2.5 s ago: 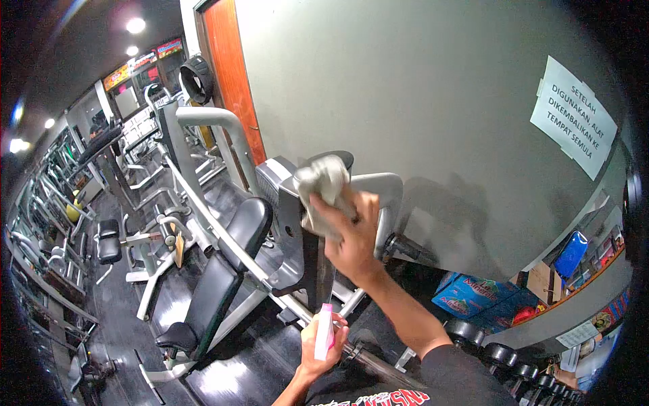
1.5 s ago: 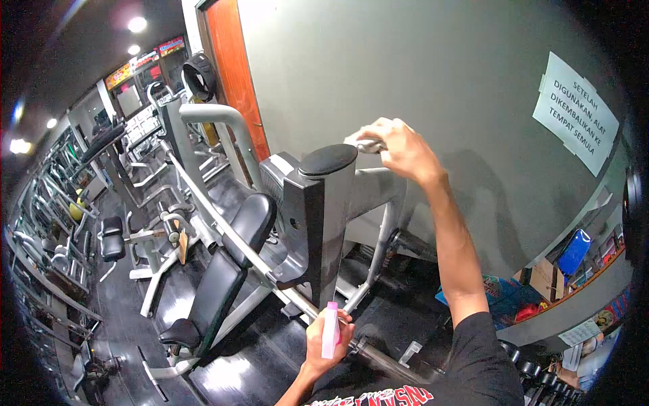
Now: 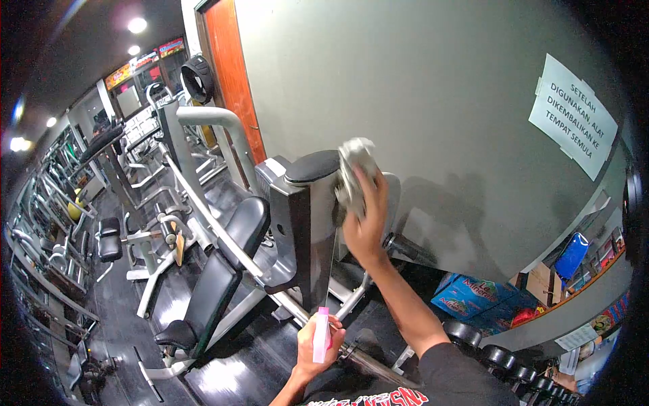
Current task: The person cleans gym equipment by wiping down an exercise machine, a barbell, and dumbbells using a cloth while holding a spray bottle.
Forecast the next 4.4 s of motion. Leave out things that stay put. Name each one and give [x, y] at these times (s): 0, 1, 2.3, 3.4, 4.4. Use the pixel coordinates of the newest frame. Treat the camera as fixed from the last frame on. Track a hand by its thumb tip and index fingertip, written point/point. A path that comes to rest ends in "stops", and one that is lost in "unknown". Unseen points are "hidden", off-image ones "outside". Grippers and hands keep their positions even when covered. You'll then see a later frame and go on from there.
grey cleaning cloth: [355, 171] [336, 242] [402, 235] [390, 171] [385, 188]
pink and white spray bottle: [322, 336] [328, 324] [357, 305] [332, 319] [321, 327]
left hand: [343, 329]/[335, 321] [350, 321]/[342, 311] [374, 301]/[369, 290] [357, 311]/[348, 301] [348, 317]/[337, 308]
right hand: [358, 201]/[356, 163] [346, 261]/[337, 236] [401, 219]/[400, 214] [396, 184]/[390, 167] [387, 188]/[392, 170]

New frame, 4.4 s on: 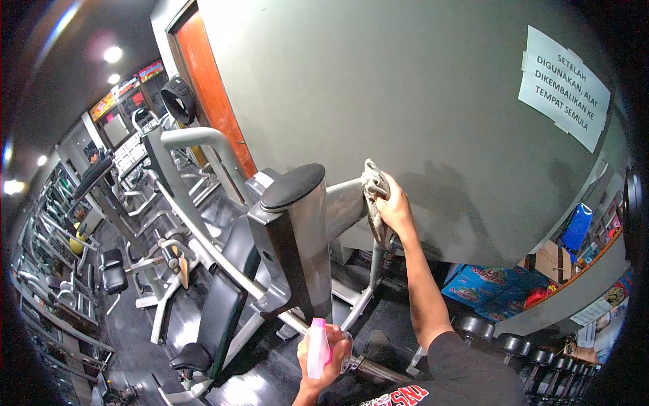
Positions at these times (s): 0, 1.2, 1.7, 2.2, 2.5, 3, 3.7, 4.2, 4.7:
grey cleaning cloth: [374, 193] [356, 203] [333, 241] [343, 252] [336, 262] [342, 258] [342, 247] [346, 244] [371, 219]
pink and white spray bottle: [320, 348] [319, 346] [325, 346] [328, 350] [328, 352] [324, 352] [327, 344] [332, 342] [339, 325]
left hand: [347, 336]/[335, 327] [344, 336]/[334, 329] [348, 337]/[339, 328] [351, 340]/[342, 333] [350, 343]/[341, 334] [349, 343]/[339, 334] [351, 337]/[347, 332] [357, 336]/[352, 332] [365, 318]/[359, 314]
right hand: [377, 192]/[379, 173] [361, 228]/[357, 190] [340, 254]/[334, 227] [336, 265]/[336, 244] [340, 268]/[338, 246] [345, 263]/[341, 240] [343, 257]/[346, 236] [342, 252]/[345, 234] [360, 238]/[365, 213]

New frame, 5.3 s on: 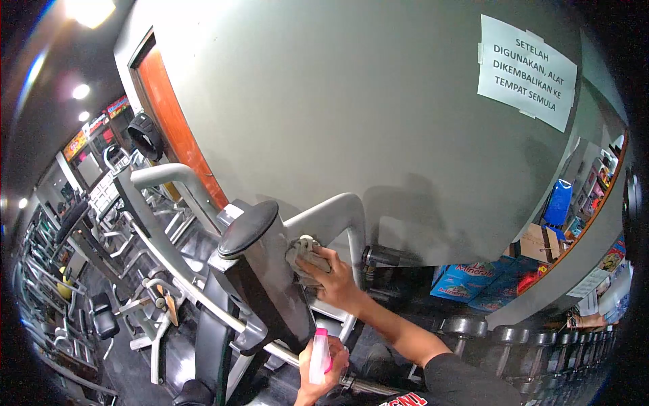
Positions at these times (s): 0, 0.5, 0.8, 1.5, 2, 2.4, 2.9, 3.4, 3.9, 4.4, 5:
grey cleaning cloth: [304, 258] [304, 238] [351, 203] [324, 213] [319, 217] [320, 215] [365, 205] [366, 246] [352, 232] [351, 248] [348, 264]
pink and white spray bottle: [321, 356] [321, 359] [322, 359] [342, 352] [342, 349] [335, 354] [331, 348] [329, 341] [325, 348] [330, 349] [338, 351]
left hand: [345, 348]/[338, 344] [343, 350]/[336, 344] [343, 350]/[337, 344] [363, 344]/[357, 337] [363, 341]/[356, 334] [355, 342]/[351, 339] [349, 338]/[343, 334] [351, 335]/[345, 329] [342, 341]/[335, 335] [350, 341]/[344, 335] [359, 341]/[356, 336]
right hand: [325, 270]/[307, 250] [322, 253]/[302, 229] [356, 215]/[349, 196] [340, 226]/[322, 207] [341, 224]/[323, 205] [336, 232]/[318, 208] [370, 216]/[362, 195] [366, 234]/[368, 222] [355, 234]/[359, 215] [355, 234]/[350, 232] [347, 251]/[339, 251]

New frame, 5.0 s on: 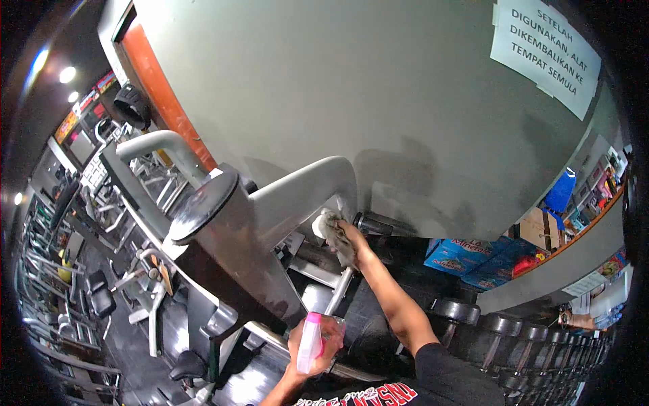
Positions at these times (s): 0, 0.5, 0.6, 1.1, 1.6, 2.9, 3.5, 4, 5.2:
grey cleaning cloth: [334, 235] [290, 262] [295, 265] [296, 248] [337, 205] [378, 223] [385, 227] [359, 265] [251, 292]
pink and white spray bottle: [312, 342] [294, 361] [292, 359] [291, 354] [297, 345] [316, 309] [310, 318] [275, 347] [257, 388]
left hand: [336, 332]/[333, 326] [317, 348]/[313, 345] [315, 348]/[311, 344] [314, 342]/[313, 340] [324, 340]/[320, 332] [339, 302]/[332, 298] [337, 313]/[331, 306] [301, 340]/[299, 337] [269, 378]/[257, 371]
right hand: [333, 222]/[325, 221] [296, 266]/[287, 244] [302, 267]/[290, 246] [294, 261]/[287, 252] [334, 217]/[330, 204] [380, 229]/[375, 220] [388, 237]/[383, 225] [363, 253]/[361, 247] [268, 310]/[244, 309]

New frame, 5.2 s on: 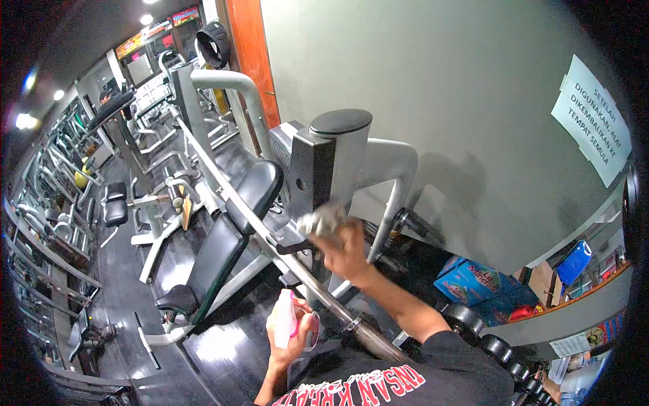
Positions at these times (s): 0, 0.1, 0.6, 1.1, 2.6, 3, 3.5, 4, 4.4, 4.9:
grey cleaning cloth: [322, 222] [320, 256] [298, 253] [369, 187] [391, 185] [335, 247] [358, 173] [389, 204] [346, 247] [348, 238]
pink and white spray bottle: [290, 320] [284, 318] [272, 318] [279, 313] [307, 345] [293, 345] [304, 341] [314, 345] [316, 346] [322, 345]
left hand: [306, 312]/[299, 300] [303, 309]/[294, 296] [291, 305]/[284, 297] [299, 303]/[291, 294] [328, 336]/[318, 327] [317, 337]/[307, 327] [325, 330]/[315, 323] [334, 336]/[326, 327] [336, 336]/[328, 327] [342, 335]/[333, 327]
right hand: [329, 245]/[311, 235] [331, 266]/[314, 261] [301, 266]/[301, 249] [351, 209]/[346, 187] [378, 207]/[381, 177] [343, 258]/[330, 248] [360, 205]/[353, 182] [383, 225]/[385, 201] [349, 252]/[349, 235] [350, 256]/[346, 236]

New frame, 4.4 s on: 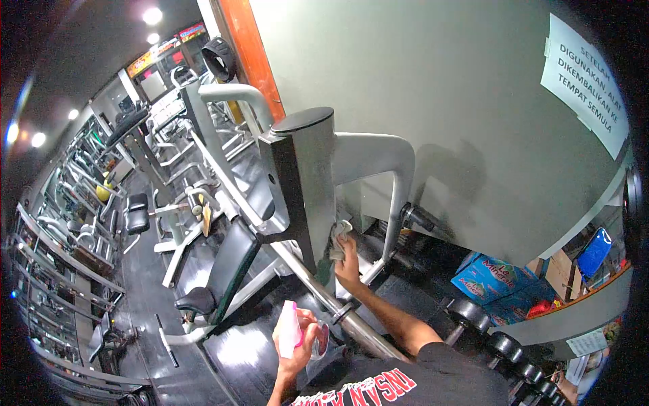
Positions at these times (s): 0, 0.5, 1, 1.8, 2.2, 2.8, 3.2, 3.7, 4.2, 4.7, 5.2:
grey cleaning cloth: [339, 241] [339, 231] [322, 198] [313, 244] [339, 209] [328, 269] [339, 202] [346, 228] [340, 257] [316, 236] [330, 282]
pink and white spray bottle: [294, 330] [300, 329] [300, 330] [289, 333] [293, 337] [291, 339] [290, 337] [286, 334] [285, 327] [282, 328] [280, 334]
left hand: [314, 322]/[306, 313] [320, 321]/[312, 312] [318, 322]/[311, 312] [307, 325]/[298, 315] [309, 331]/[301, 320] [308, 330]/[299, 321] [307, 328]/[297, 319] [303, 326]/[294, 315] [302, 320]/[293, 310] [299, 319]/[290, 310] [295, 325]/[287, 316]
right hand: [343, 245]/[341, 229] [342, 249]/[336, 229] [332, 225]/[315, 207] [321, 260]/[305, 251] [332, 233]/[324, 215] [336, 281]/[322, 270] [339, 219]/[341, 192] [348, 223]/[347, 216] [348, 259]/[342, 241] [319, 251]/[305, 245] [337, 288]/[333, 275]

